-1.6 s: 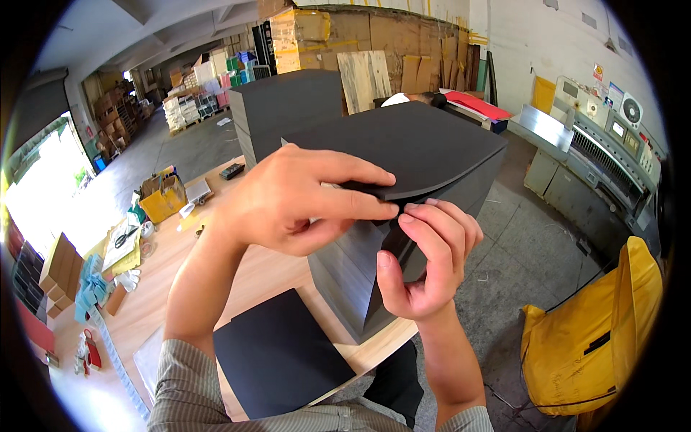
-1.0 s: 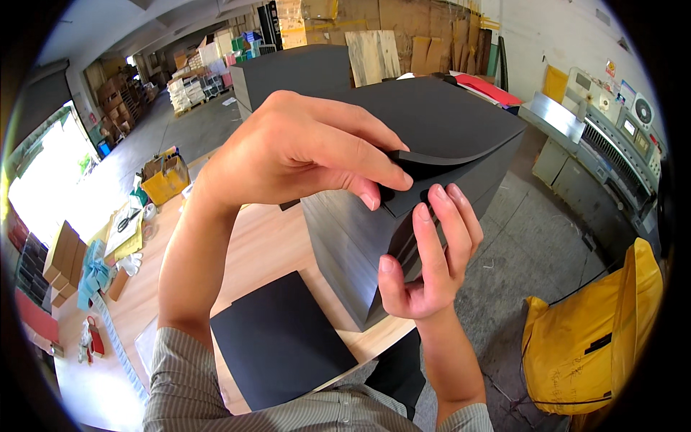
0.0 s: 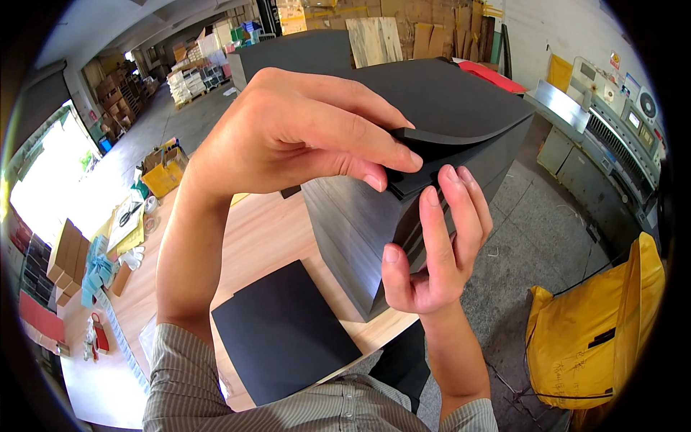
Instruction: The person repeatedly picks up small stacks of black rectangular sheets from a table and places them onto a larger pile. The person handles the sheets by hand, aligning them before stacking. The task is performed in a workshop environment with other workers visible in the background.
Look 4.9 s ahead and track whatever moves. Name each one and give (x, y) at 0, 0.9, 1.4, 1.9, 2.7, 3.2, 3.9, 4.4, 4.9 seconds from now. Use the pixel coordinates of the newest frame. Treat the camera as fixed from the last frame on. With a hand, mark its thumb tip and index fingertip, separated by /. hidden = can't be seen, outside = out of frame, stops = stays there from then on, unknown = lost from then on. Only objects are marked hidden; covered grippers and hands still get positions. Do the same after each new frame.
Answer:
small stack of black sheets: (429, 100) (427, 101) (425, 102) (424, 102) (427, 102) (426, 101) (426, 98) (425, 93) (450, 86)
left hand: (372, 182)/(399, 156) (372, 185)/(399, 157) (374, 186)/(401, 159) (371, 185)/(401, 160) (372, 184)/(400, 157) (370, 180)/(399, 157) (373, 179)/(398, 159) (371, 181)/(396, 164) (366, 196)/(401, 164)

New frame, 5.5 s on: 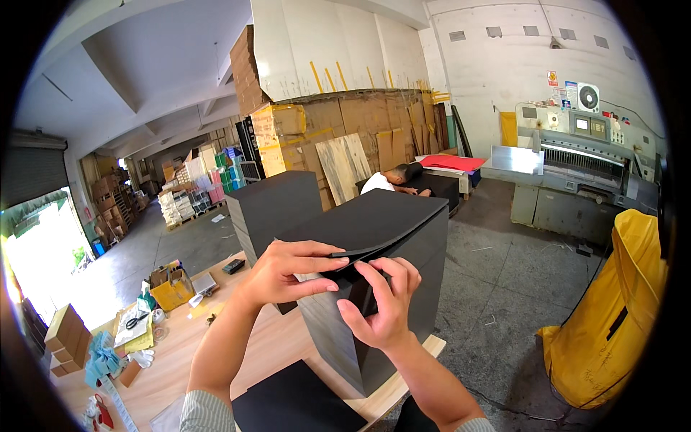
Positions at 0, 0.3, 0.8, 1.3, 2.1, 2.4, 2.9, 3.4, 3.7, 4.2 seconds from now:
small stack of black sheets: (367, 220) (365, 223) (368, 218) (329, 301) (279, 422) stops
left hand: (333, 284)/(344, 263) (330, 272)/(344, 250) (306, 252)/(324, 240) (333, 411)/(319, 367) outside outside outside outside/(285, 431) outside outside/(257, 431)
right hand: (339, 300)/(359, 266) (343, 299)/(358, 268) (384, 283)/(386, 264) (408, 311)/(400, 281) (304, 412)/(298, 409) (313, 414)/(317, 400) (314, 421)/(312, 399) (317, 425)/(312, 405) (311, 426)/(308, 407) (312, 427)/(309, 408)

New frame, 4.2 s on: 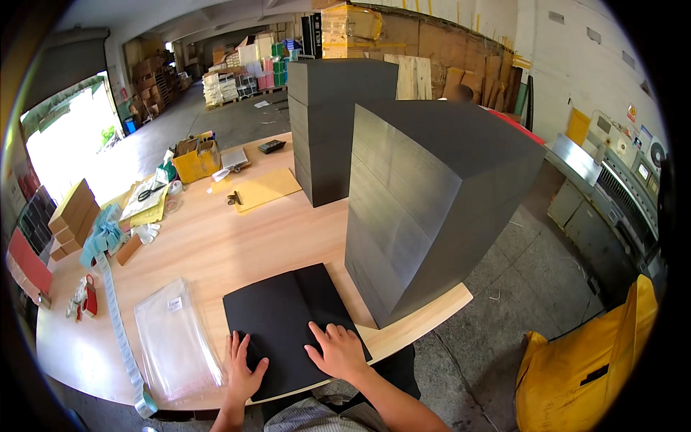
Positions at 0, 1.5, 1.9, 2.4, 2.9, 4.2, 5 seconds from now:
small stack of black sheets: (453, 130) (453, 130) (446, 131) (439, 132) stops
left hand: (266, 362)/(247, 336) (346, 295)/(335, 302) stops
right hand: (309, 347)/(313, 324) (445, 308)/(455, 294) (473, 196)/(464, 153) (479, 184)/(461, 157) stops

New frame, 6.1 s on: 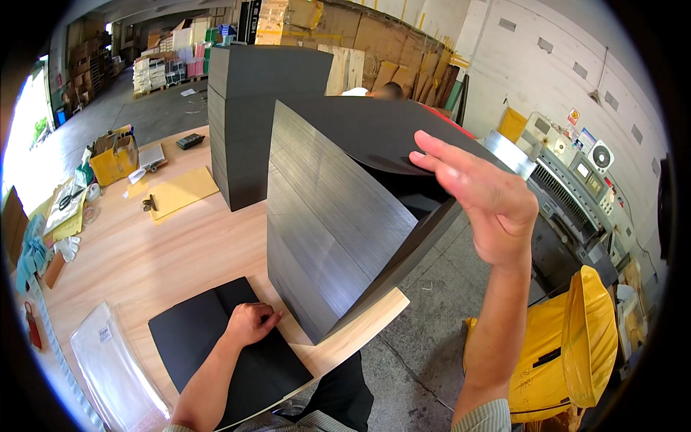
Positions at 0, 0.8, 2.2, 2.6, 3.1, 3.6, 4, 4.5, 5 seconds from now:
small stack of black sheets: (380, 132) (405, 133) (408, 123) (410, 125) (404, 124) stops
left hand: (279, 314)/(266, 321) (353, 239)/(355, 208) (373, 191)/(400, 174) (376, 191)/(401, 176) (369, 191)/(400, 178) (356, 178)/(368, 187) (372, 212)/(402, 184) (375, 195)/(407, 169) (354, 180)/(396, 180)
right hand: (445, 184)/(436, 146) (437, 178)/(421, 163) (433, 202)/(425, 161) (434, 202)/(425, 161) (429, 202)/(420, 163) (427, 195)/(416, 165) (426, 210)/(419, 163) (429, 200)/(422, 163) (433, 188)/(419, 163)

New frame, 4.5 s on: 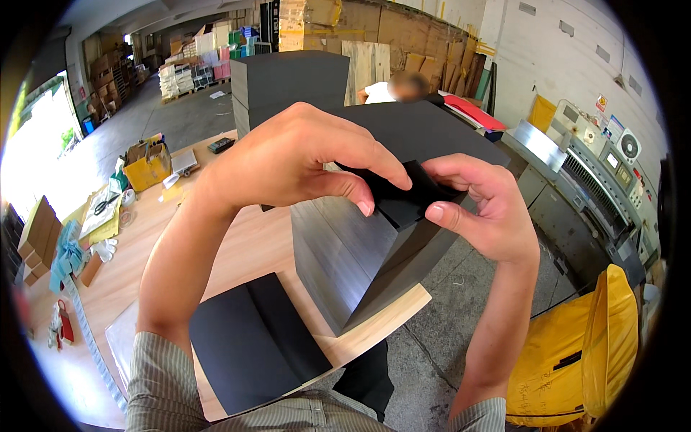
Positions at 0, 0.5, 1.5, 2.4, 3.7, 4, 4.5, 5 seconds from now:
left hand: (370, 206)/(397, 182) (355, 192)/(390, 192) (368, 218)/(390, 192) (358, 195)/(394, 190) (357, 190)/(396, 191) (369, 214)/(397, 203) (371, 200)/(399, 191) (358, 187)/(402, 191)

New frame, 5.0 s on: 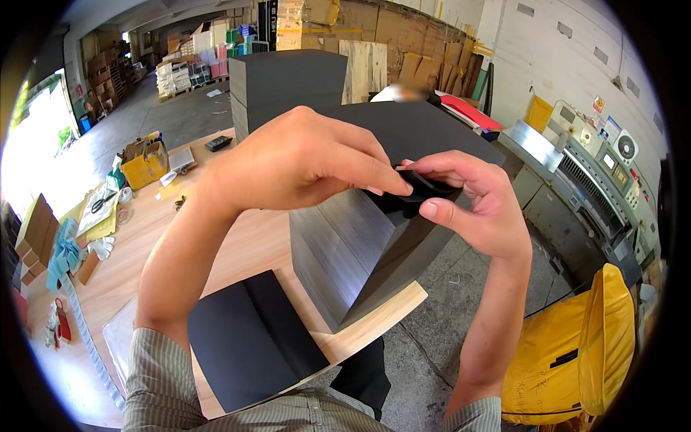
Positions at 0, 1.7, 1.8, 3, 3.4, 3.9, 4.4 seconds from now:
left hand: (356, 184)/(399, 186) (347, 192)/(394, 198) (348, 196)/(391, 200) (363, 190)/(403, 186) (366, 216)/(395, 198) (366, 198)/(400, 188) (365, 192)/(404, 187)
right hand: (419, 206)/(413, 171) (414, 200)/(410, 168) (414, 199)/(410, 168) (413, 206)/(410, 170) (415, 198)/(410, 168) (411, 219)/(411, 171) (411, 216)/(412, 171)

